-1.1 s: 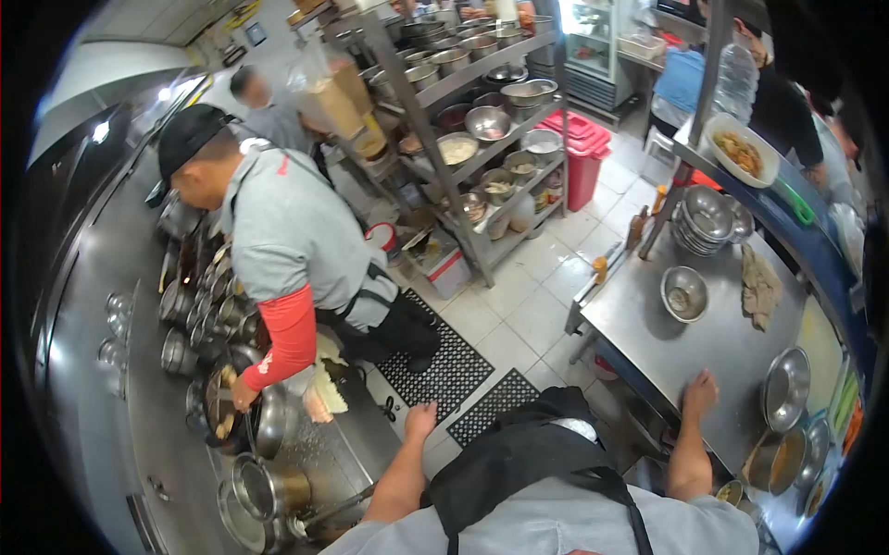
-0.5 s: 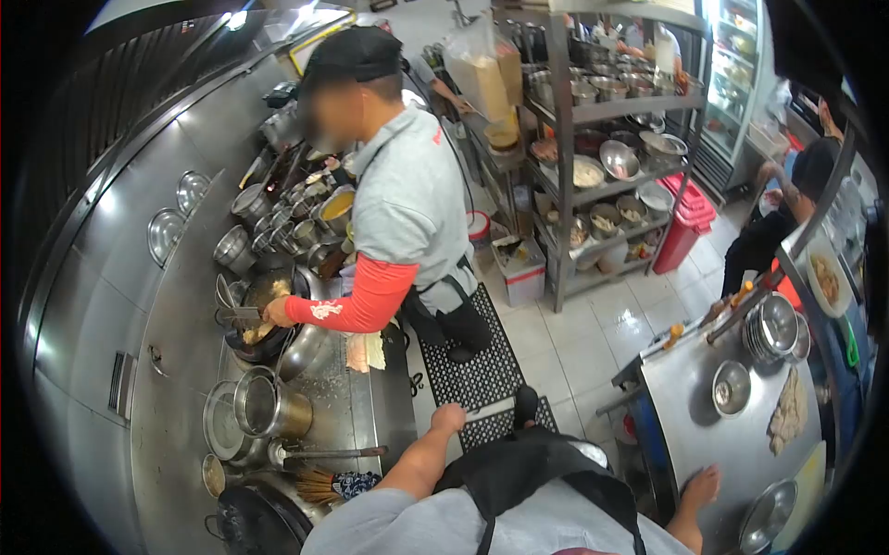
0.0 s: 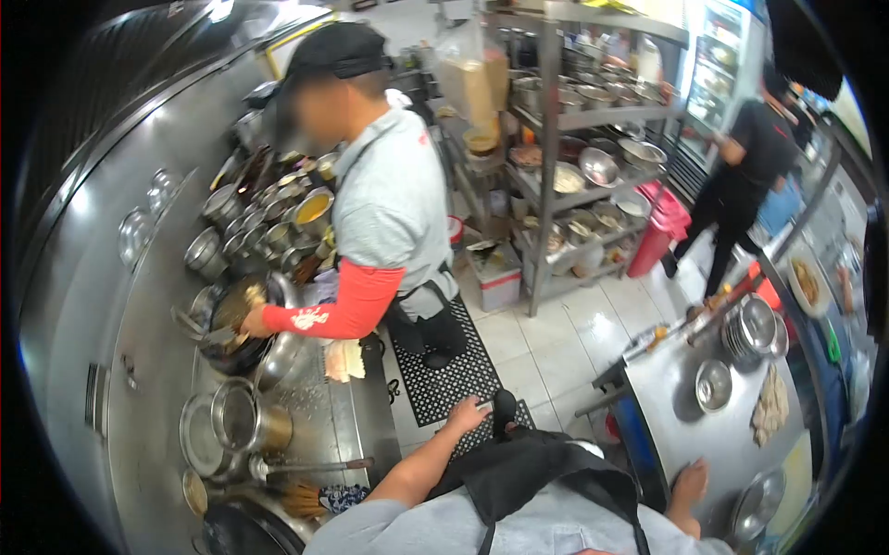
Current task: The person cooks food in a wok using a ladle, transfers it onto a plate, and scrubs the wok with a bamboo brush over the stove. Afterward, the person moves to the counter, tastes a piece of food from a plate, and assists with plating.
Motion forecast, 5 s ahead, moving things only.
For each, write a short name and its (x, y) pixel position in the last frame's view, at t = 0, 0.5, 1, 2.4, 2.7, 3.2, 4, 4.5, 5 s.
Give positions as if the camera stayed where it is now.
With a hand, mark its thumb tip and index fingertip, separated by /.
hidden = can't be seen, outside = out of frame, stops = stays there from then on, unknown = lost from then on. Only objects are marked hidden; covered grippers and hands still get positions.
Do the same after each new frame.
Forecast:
round white plate of stir-fried food: hidden hidden (698, 440) (698, 440) (698, 440) (700, 429) (693, 432) (679, 435) (677, 430)
left hand: (490, 407)/(477, 398) (612, 442)/(611, 414) (675, 417)/(666, 395) (499, 449)/(487, 449) (511, 441)/(499, 440) (489, 419)/(478, 420) (484, 437)/(474, 437) (485, 449)/(474, 450) (488, 446)/(478, 448)
right hand: (699, 459)/(699, 467) (610, 406)/(611, 363) (662, 402)/(625, 400) (723, 497)/(719, 496) (721, 465)/(711, 463) (716, 450)/(709, 449) (710, 451)/(700, 452) (695, 459)/(690, 456) (693, 456)/(688, 452)

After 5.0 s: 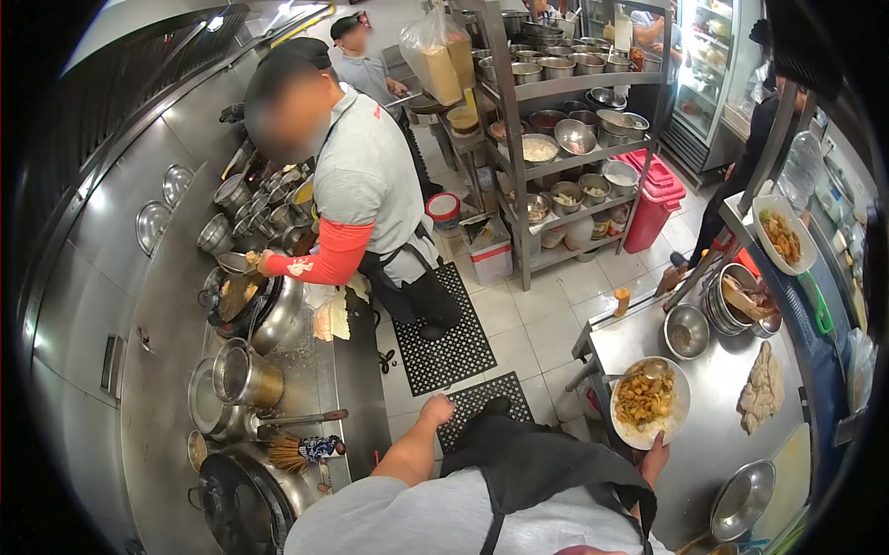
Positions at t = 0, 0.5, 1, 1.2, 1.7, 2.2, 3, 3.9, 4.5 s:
round white plate of stir-fried food: (650, 402) (643, 402) (643, 405) (642, 404) (641, 400) (642, 400) (670, 428) (679, 438) (685, 438)
left hand: (454, 404)/(446, 406) (452, 409)/(444, 411) (455, 410)/(447, 410) (455, 411)/(446, 411) (457, 407)/(447, 410) (457, 405)/(449, 405) (470, 399)/(462, 398) (457, 400)/(451, 398) (434, 411)/(428, 410)
right hand: (663, 432)/(660, 428) (658, 433)/(659, 428) (659, 434)/(657, 429) (658, 432)/(655, 428) (658, 429)/(655, 425) (659, 426)/(656, 422) (679, 460)/(676, 458) (678, 470)/(673, 467) (689, 474)/(674, 469)

